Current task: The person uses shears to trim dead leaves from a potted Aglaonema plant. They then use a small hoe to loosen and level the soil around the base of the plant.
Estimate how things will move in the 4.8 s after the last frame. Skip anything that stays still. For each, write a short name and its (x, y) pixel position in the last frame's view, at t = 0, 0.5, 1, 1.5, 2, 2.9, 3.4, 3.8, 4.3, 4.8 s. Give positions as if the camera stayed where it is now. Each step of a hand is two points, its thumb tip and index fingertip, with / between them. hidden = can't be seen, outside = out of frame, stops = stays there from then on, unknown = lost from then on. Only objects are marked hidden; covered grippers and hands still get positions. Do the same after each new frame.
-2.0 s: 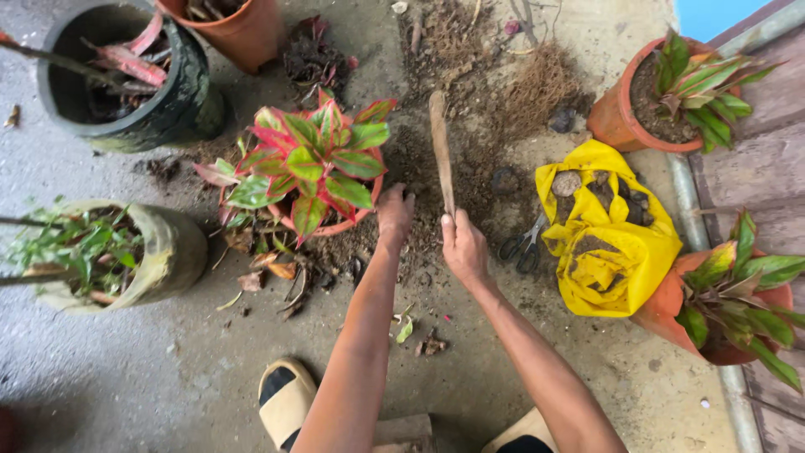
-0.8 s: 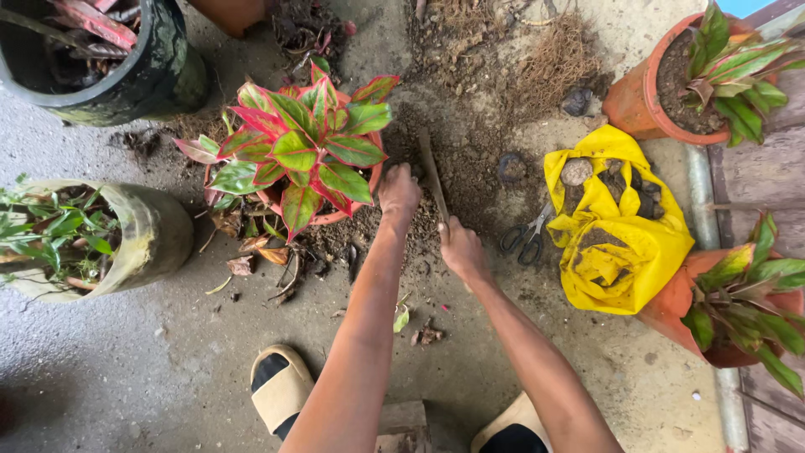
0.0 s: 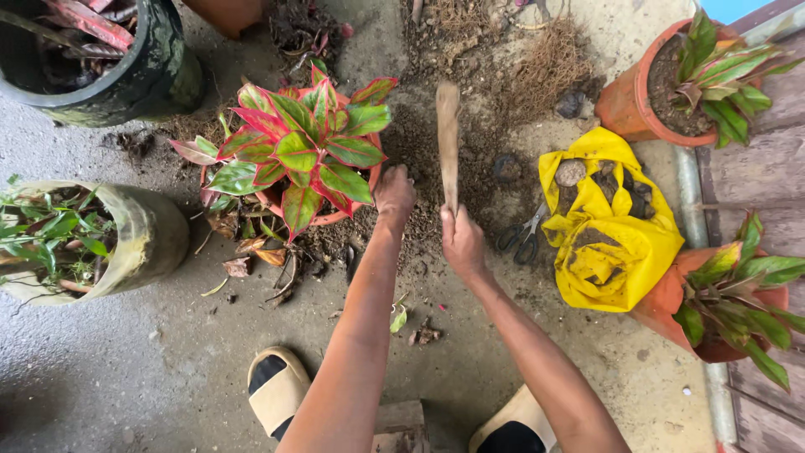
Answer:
rusty flat blade tool: (449, 154) (450, 146) (445, 176) (439, 159) (438, 169) (437, 202) (440, 166) (436, 178) (429, 172) (438, 204)
right hand: (447, 213)/(447, 212) (452, 202)/(451, 212) (448, 222)/(452, 232) (440, 208)/(440, 219) (444, 214)/(449, 222) (440, 238)/(441, 247) (444, 225)/(445, 228) (443, 223)/(449, 231) (438, 219)/(439, 229) (446, 235)/(442, 245)

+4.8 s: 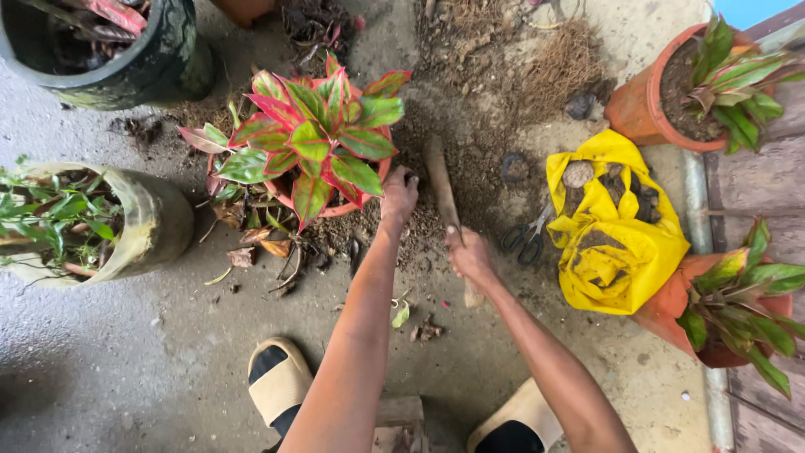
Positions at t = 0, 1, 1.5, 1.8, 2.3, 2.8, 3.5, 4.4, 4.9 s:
rusty flat blade tool: (445, 201) (443, 193) (435, 190) (439, 191) (438, 179) (434, 192) (437, 187) (429, 197) (436, 195)
left hand: (415, 174)/(410, 169) (416, 179)/(415, 172) (410, 185)/(416, 177) (411, 183)/(417, 173) (415, 177)/(416, 171) (413, 181)/(413, 173) (411, 185)/(411, 181) (405, 190)/(408, 184) (413, 178)/(414, 174)

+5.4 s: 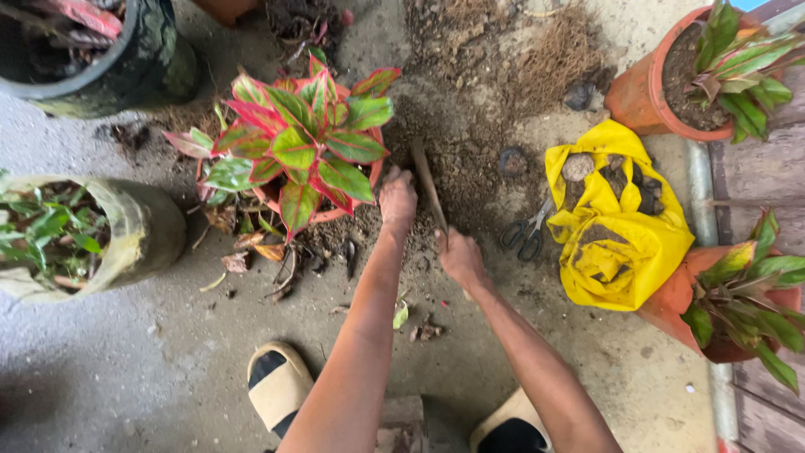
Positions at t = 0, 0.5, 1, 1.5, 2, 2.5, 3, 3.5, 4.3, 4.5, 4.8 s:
rusty flat blade tool: (430, 191) (433, 186) (452, 179) (476, 191) (505, 187) (506, 200) (483, 211) (552, 178) (596, 147) (616, 148) (617, 143)
dark gray stone: (580, 97) (580, 97) (580, 97) (580, 97) (580, 97) (580, 97) (580, 97) (580, 97) (572, 105) (526, 133) (526, 133)
left hand: (408, 183)/(410, 180) (410, 183)/(411, 180) (416, 182)/(413, 168) (465, 166)/(437, 139) (469, 162)/(466, 149) (438, 236)/(417, 166) (426, 199)/(451, 167) (461, 196)/(483, 160) (501, 180)/(510, 160) (500, 171)/(508, 149) (498, 167)/(505, 142)
right hand: (437, 230)/(444, 241) (442, 233)/(445, 241) (465, 225)/(469, 238) (487, 230)/(495, 239) (517, 232)/(522, 241) (509, 238)/(508, 253) (487, 251)/(491, 259) (544, 220)/(546, 230) (608, 189)/(607, 176) (637, 193)/(631, 176) (627, 185)/(625, 176)

